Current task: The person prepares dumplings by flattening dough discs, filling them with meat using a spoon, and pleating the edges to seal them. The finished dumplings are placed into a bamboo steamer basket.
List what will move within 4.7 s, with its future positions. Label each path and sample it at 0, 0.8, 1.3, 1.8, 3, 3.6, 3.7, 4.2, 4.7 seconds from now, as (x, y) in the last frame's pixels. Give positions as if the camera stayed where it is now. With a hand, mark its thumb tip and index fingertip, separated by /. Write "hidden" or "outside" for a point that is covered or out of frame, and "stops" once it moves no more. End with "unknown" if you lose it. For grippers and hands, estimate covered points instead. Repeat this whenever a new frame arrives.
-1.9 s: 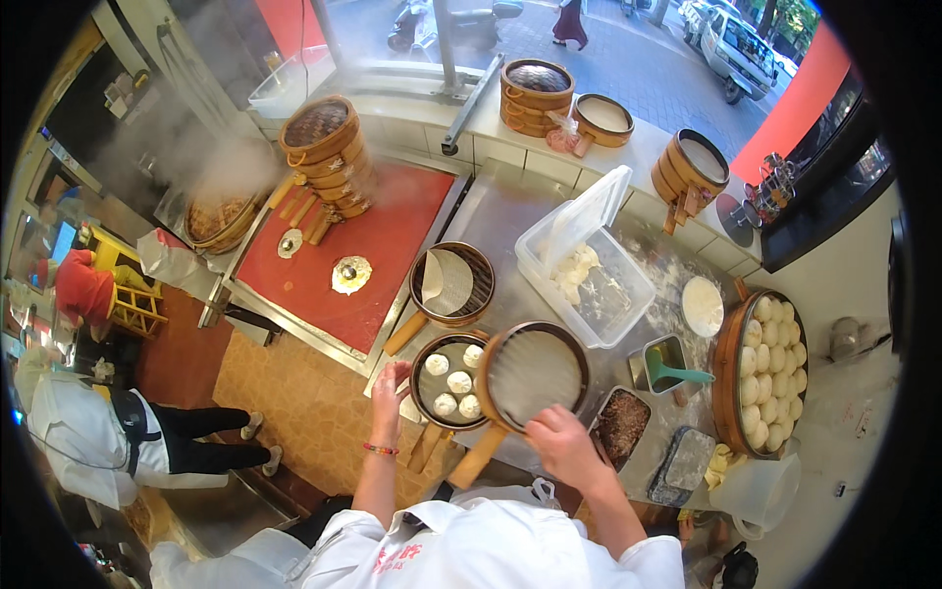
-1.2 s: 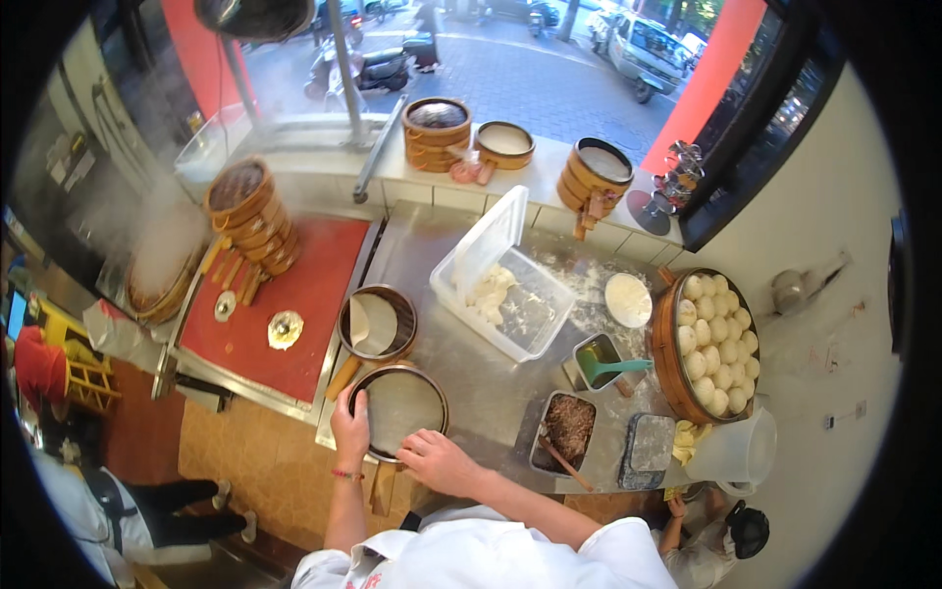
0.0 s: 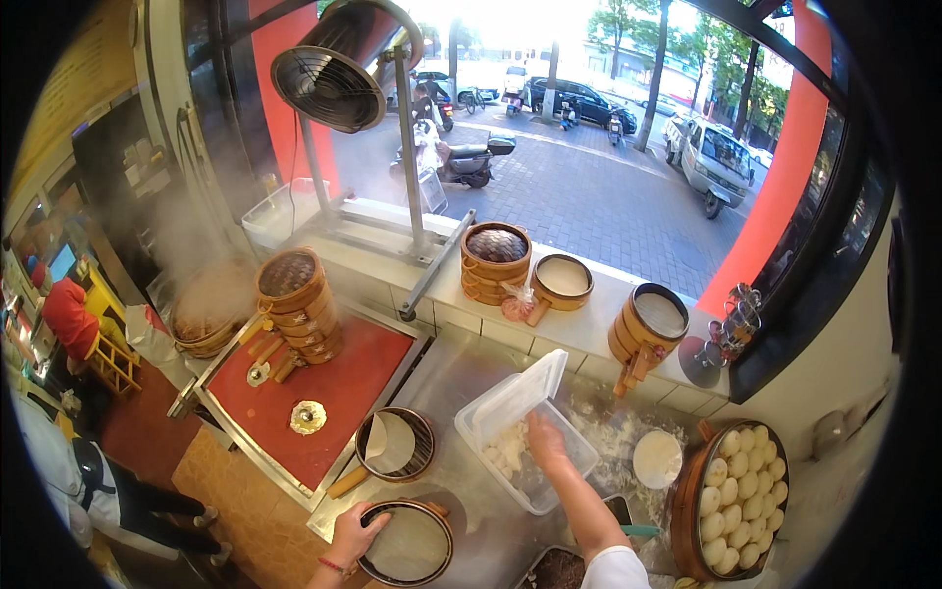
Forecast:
dumpling dough piece: hidden (479, 546) (494, 565) (507, 583) outside stops
left hand: (388, 518)/(375, 509) (454, 530)/(477, 525) (483, 564)/(504, 573) (492, 561)/(523, 572) outside stops
right hand: (529, 432)/(531, 420) (472, 547)/(483, 540) (504, 555)/(512, 541) (538, 556)/(530, 546) outside outside outside outside outside

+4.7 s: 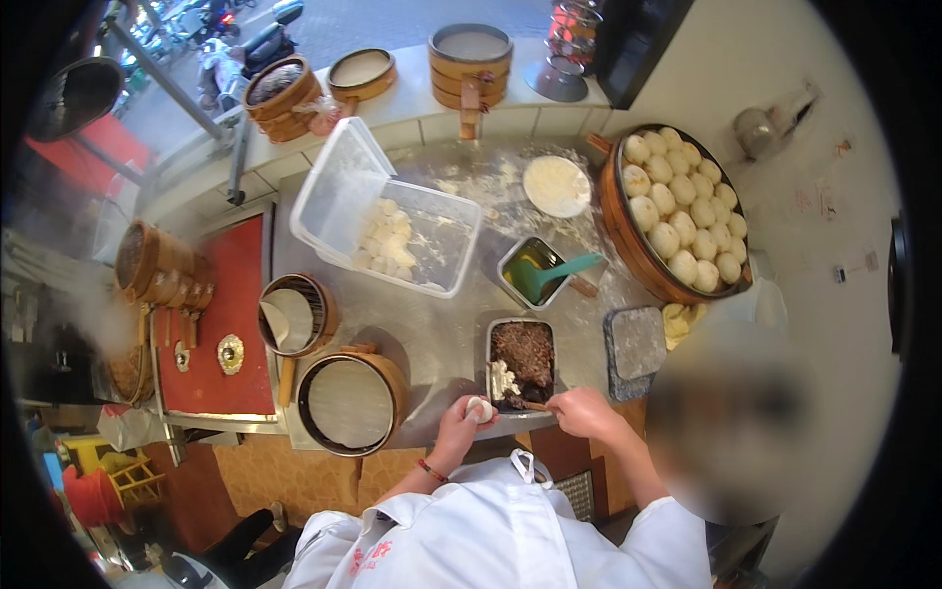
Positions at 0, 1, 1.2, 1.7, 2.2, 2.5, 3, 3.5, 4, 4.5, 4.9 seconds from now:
dumpling dough piece: (480, 409) (485, 399) (484, 387) (497, 382) (503, 379) (505, 378) (507, 375) (500, 372) (484, 369) stops
left hand: (479, 404)/(487, 401) (492, 401)/(493, 396) (485, 381)/(494, 380) (486, 369)/(506, 374) (489, 361)/(515, 367) (489, 359)/(518, 368) (497, 359)/(512, 361) (497, 365)/(507, 355) (490, 369)/(491, 359) stops
right hand: (560, 414)/(553, 412) (548, 414)/(537, 414) (549, 415)/(538, 411) (548, 419)/(546, 407) (537, 429)/(538, 408) (527, 436)/(528, 415) (549, 428)/(550, 413) (537, 434)/(538, 415) (560, 433)/(562, 420) (539, 419)/(536, 408) (536, 420)/(534, 408)

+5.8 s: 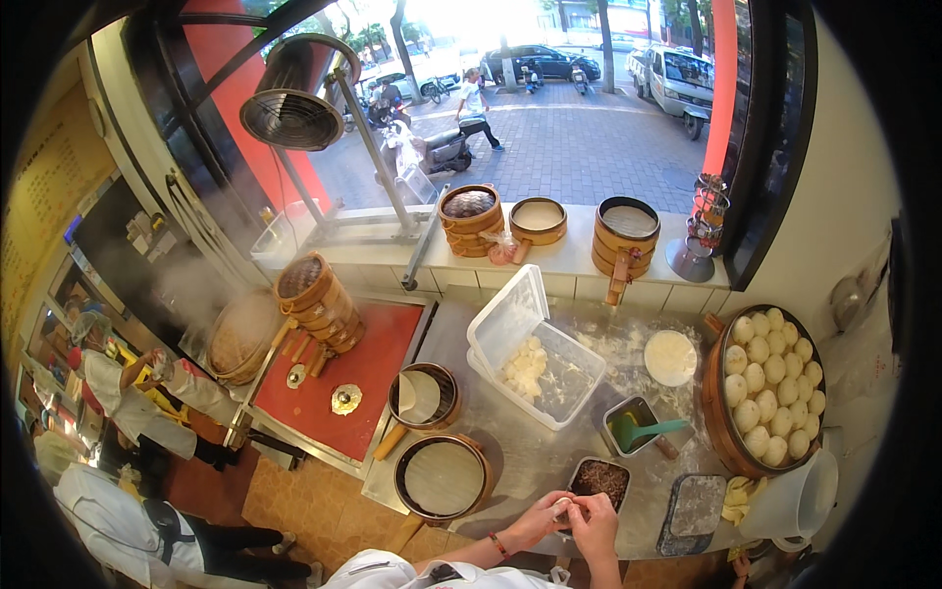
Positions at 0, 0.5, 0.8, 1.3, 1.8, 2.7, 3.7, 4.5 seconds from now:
left hand: (565, 499)/(574, 497) (570, 500)/(576, 496) (572, 505)/(578, 502) (568, 512)/(576, 507) stops

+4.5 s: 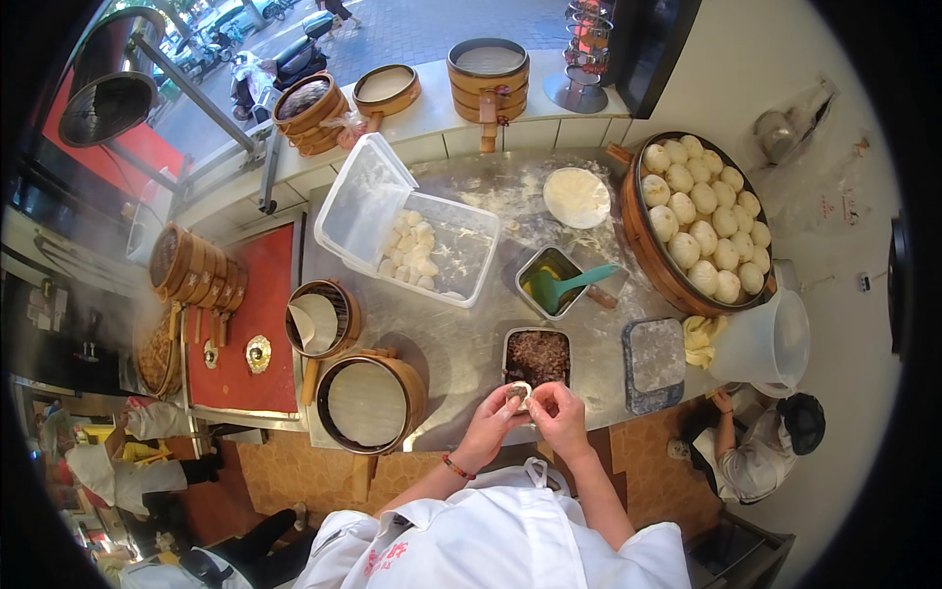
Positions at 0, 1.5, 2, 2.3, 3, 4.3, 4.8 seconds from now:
dumpling dough piece: (520, 395) (519, 399) (520, 401) (516, 400) (513, 399) (499, 408) (499, 406)
left hand: (517, 401)/(523, 384) (514, 394)/(524, 383) (515, 404)/(522, 388) (511, 400)/(516, 383) (510, 402)/(516, 386) (485, 385)/(508, 403) (486, 384)/(512, 395)
right hand: (532, 403)/(535, 401) (529, 401)/(533, 397) (528, 406)/(529, 400) (527, 405)/(530, 397) (523, 403)/(525, 397) (509, 410)/(511, 407) (513, 409)/(516, 406)

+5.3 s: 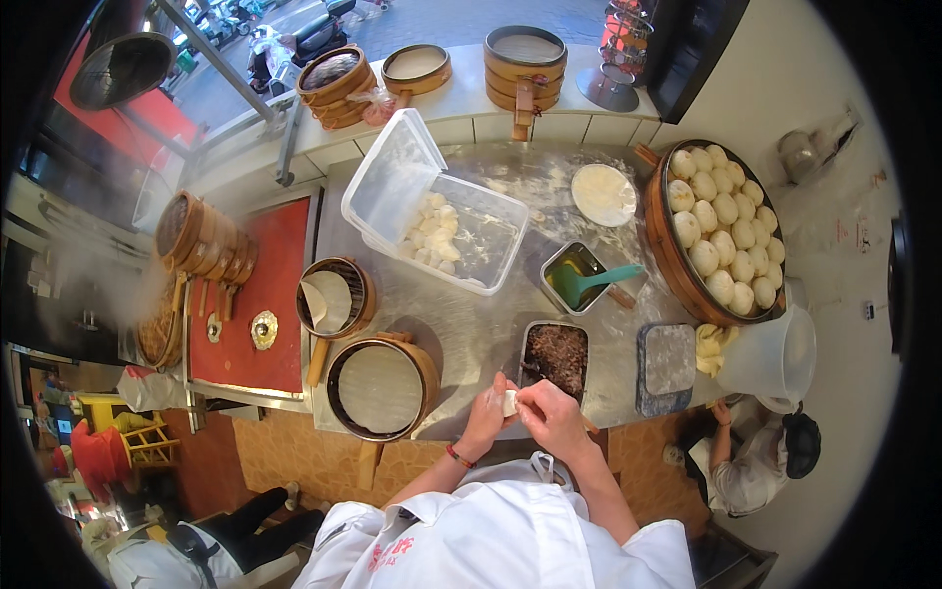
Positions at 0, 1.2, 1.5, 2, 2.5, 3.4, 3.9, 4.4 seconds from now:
dumpling dough piece: (511, 402) (471, 401) (402, 394) stops
dumpling dough piece: hidden hidden hidden hidden hidden (469, 258) (506, 392) hidden
left hand: (498, 374)/(521, 399) (465, 383)/(491, 405) (475, 410)/(492, 423) (469, 401)/(485, 408) (472, 393)/(495, 406) (468, 377)/(485, 375) (487, 375)/(516, 376) (487, 377)/(519, 370)
right hand: (522, 405)/(524, 400) (479, 408)/(479, 404) (417, 396)/(414, 392) (420, 395)/(413, 373) (444, 343)/(443, 319) (470, 269)/(477, 258) (505, 386)/(505, 377) (495, 361)/(505, 341)

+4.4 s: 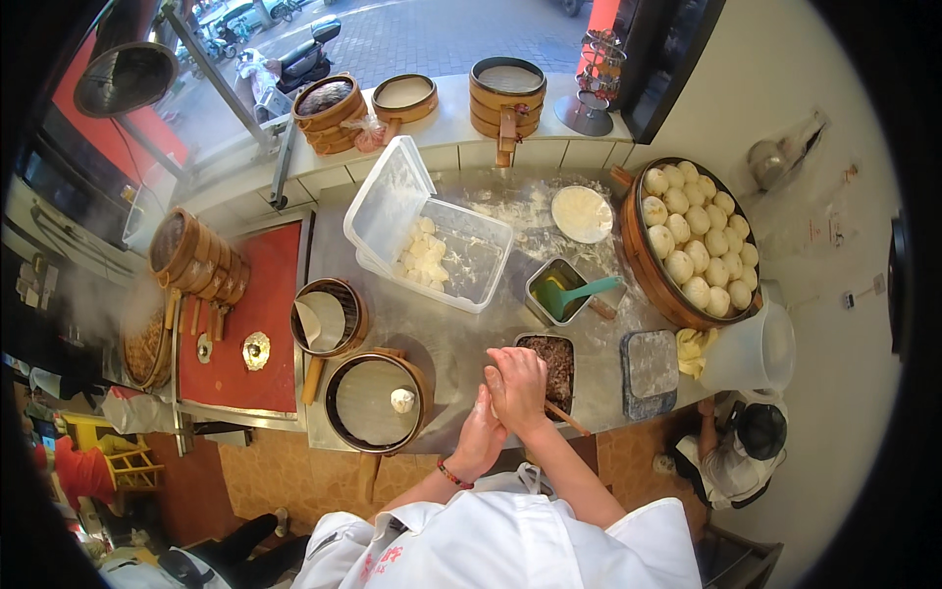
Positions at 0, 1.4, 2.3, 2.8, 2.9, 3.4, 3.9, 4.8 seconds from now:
dumpling dough piece: hidden (504, 430) (500, 430) (499, 429) (503, 427) (526, 402) (525, 398) (518, 395)
wooden filling spoon: (565, 418) (568, 410) (541, 419) (546, 427) (549, 420) (542, 420) (553, 423) (544, 421)
left hand: (481, 387)/(510, 380) (512, 430)/(517, 422) (503, 428)/(511, 421) (502, 424)/(511, 420) (503, 420)/(513, 418) (520, 389)/(538, 394) (517, 385)/(532, 384) (516, 386)/(526, 381)
right hand: (487, 370)/(495, 352) (592, 439)/(588, 425) (562, 429)/(556, 424) (562, 441)/(555, 434) (566, 440)/(561, 429) (552, 458)/(551, 433) (563, 452)/(565, 435) (559, 452)/(558, 435)

